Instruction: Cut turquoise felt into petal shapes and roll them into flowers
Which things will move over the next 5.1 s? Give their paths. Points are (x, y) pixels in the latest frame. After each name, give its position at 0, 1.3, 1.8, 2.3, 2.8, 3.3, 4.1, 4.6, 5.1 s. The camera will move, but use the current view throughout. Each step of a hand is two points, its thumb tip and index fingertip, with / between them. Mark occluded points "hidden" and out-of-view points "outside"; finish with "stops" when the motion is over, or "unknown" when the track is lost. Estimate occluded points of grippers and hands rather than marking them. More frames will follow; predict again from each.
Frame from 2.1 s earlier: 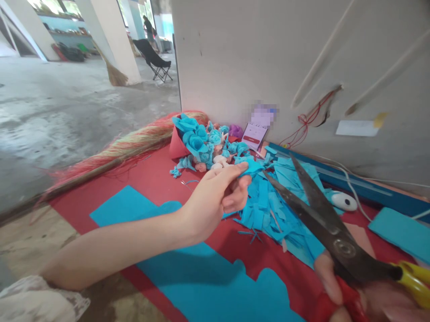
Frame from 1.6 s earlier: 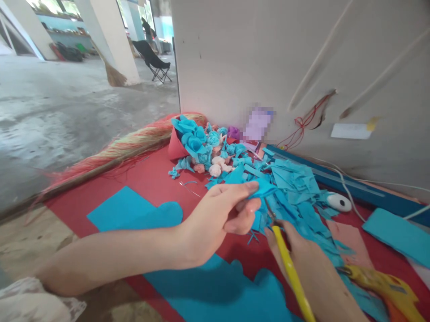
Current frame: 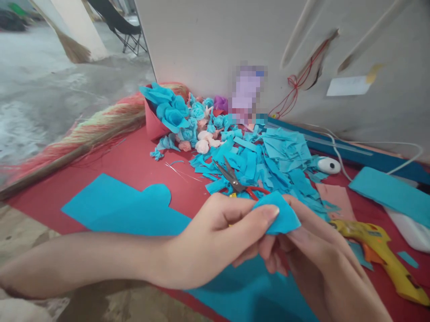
small folded turquoise felt piece: (279, 215) (297, 222) (295, 221) (291, 216) (294, 220) (283, 199) (284, 206) (285, 207) (287, 210)
left hand: (273, 207)/(258, 261) (290, 237)/(282, 279) (285, 230)/(267, 267) (287, 229)/(263, 267) (286, 229)/(266, 270) (272, 204)/(257, 243) (275, 210)/(253, 246) (275, 212)/(253, 248) (275, 214)/(256, 249)
right hand: (282, 220)/(272, 239) (285, 225)/(296, 261) (288, 225)/(280, 224) (288, 216)/(285, 221) (281, 209)/(272, 212) (301, 203)/(292, 186) (293, 219)/(300, 191) (310, 211)/(292, 196) (308, 212)/(295, 209)

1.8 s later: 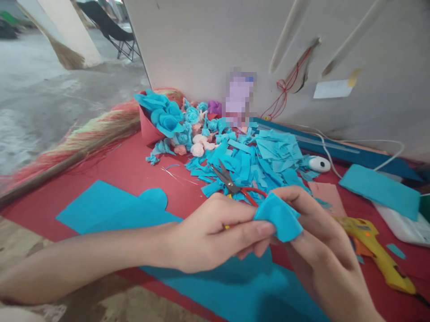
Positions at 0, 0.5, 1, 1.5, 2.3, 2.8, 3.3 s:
small folded turquoise felt piece: (279, 217) (276, 212) (279, 216) (268, 198) (268, 204) (269, 205) (271, 207)
left hand: (271, 226)/(256, 262) (272, 225)/(252, 262) (272, 225)/(254, 265) (259, 203)/(243, 239) (261, 208)/(238, 241) (261, 210)/(238, 243) (262, 211)/(242, 244)
right hand: (273, 221)/(265, 221) (274, 213)/(269, 217) (266, 207)/(259, 210) (285, 201)/(276, 185) (278, 216)/(280, 189) (292, 207)/(276, 195) (290, 209)/(280, 207)

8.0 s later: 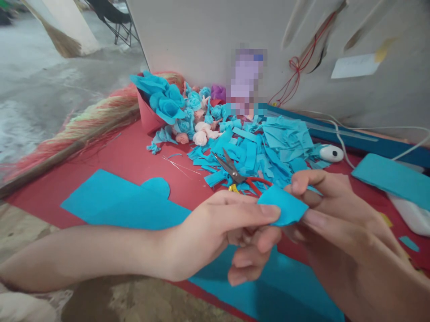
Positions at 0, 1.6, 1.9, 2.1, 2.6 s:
scissors with red and yellow handles: (236, 177) (236, 177) (236, 177) (236, 177) (247, 229)
small folded turquoise felt piece: (284, 206) (276, 178) (278, 169) (279, 164) (262, 130)
left hand: (281, 209)/(260, 250) (266, 182)/(249, 217) (271, 181)/(238, 218) (272, 176)/(230, 219) (255, 141)/(224, 194)
right hand: (291, 207)/(292, 196) (295, 186)/(284, 182) unknown

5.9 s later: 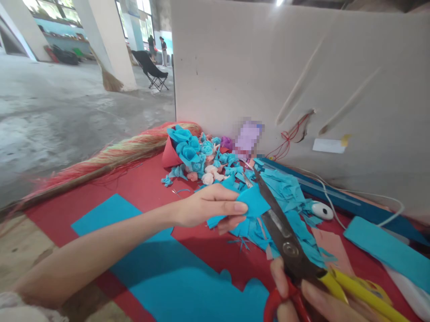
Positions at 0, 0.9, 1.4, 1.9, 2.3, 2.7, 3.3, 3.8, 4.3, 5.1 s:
scissors with red and yellow handles: hidden (290, 217) (264, 224) (250, 227) (242, 229) stops
small folded turquoise felt piece: (254, 203) (249, 192) (244, 185) (250, 199) (276, 248) (286, 284) (288, 306) (284, 313) (282, 317) (267, 286)
left hand: (252, 207)/(226, 228) (246, 202)/(229, 229) (241, 193)/(222, 218) (248, 208)/(231, 238) (270, 251)/(244, 269) (271, 277)/(245, 282) (257, 287)/(241, 296) (265, 291)/(240, 303) (249, 303)/(231, 318) (254, 300)/(218, 320)

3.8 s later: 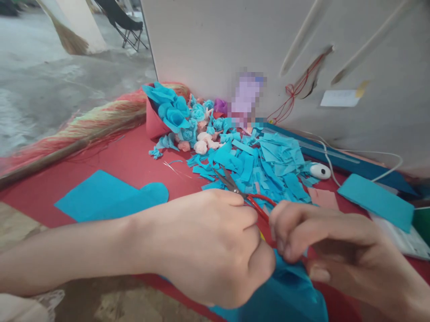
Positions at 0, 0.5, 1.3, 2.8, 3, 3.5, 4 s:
scissors with red and yellow handles: (237, 191) (237, 191) (237, 191) (237, 191) (237, 191) (237, 191) (252, 229)
small folded turquoise felt piece: (288, 271) (284, 274) (268, 246) (288, 234) (288, 233) (283, 231) (276, 193)
left hand: (265, 252)/(237, 263) (247, 263)/(227, 277) (253, 260)/(213, 281) (270, 228)/(255, 279) (273, 229)/(249, 273) (277, 229)/(244, 261) (278, 199)/(228, 225)
right hand: (302, 280)/(293, 274) (288, 271)/(278, 262) (273, 233)/(262, 233) (296, 214)/(295, 253) (297, 217)/(293, 253) (288, 218)/(280, 247) (256, 206)/(255, 213)

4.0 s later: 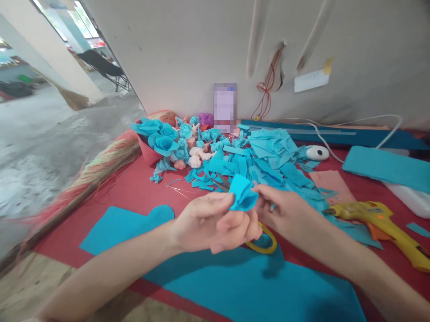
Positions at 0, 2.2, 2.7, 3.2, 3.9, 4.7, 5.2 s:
scissors with red and yellow handles: (259, 229) (264, 218) (262, 220) (259, 222) (258, 217) (243, 177) (242, 179)
small folded turquoise felt piece: (243, 194) (202, 161) (216, 184) (221, 189) (218, 186) (230, 198) (243, 221)
left hand: (239, 200)/(210, 232) (200, 168)/(204, 191) (207, 190)/(206, 209) (217, 197)/(205, 213) (211, 191)/(200, 209) (228, 190)/(224, 193) (233, 198)/(232, 203)
right hand: (249, 206)/(251, 213) (267, 231)/(233, 241) unknown

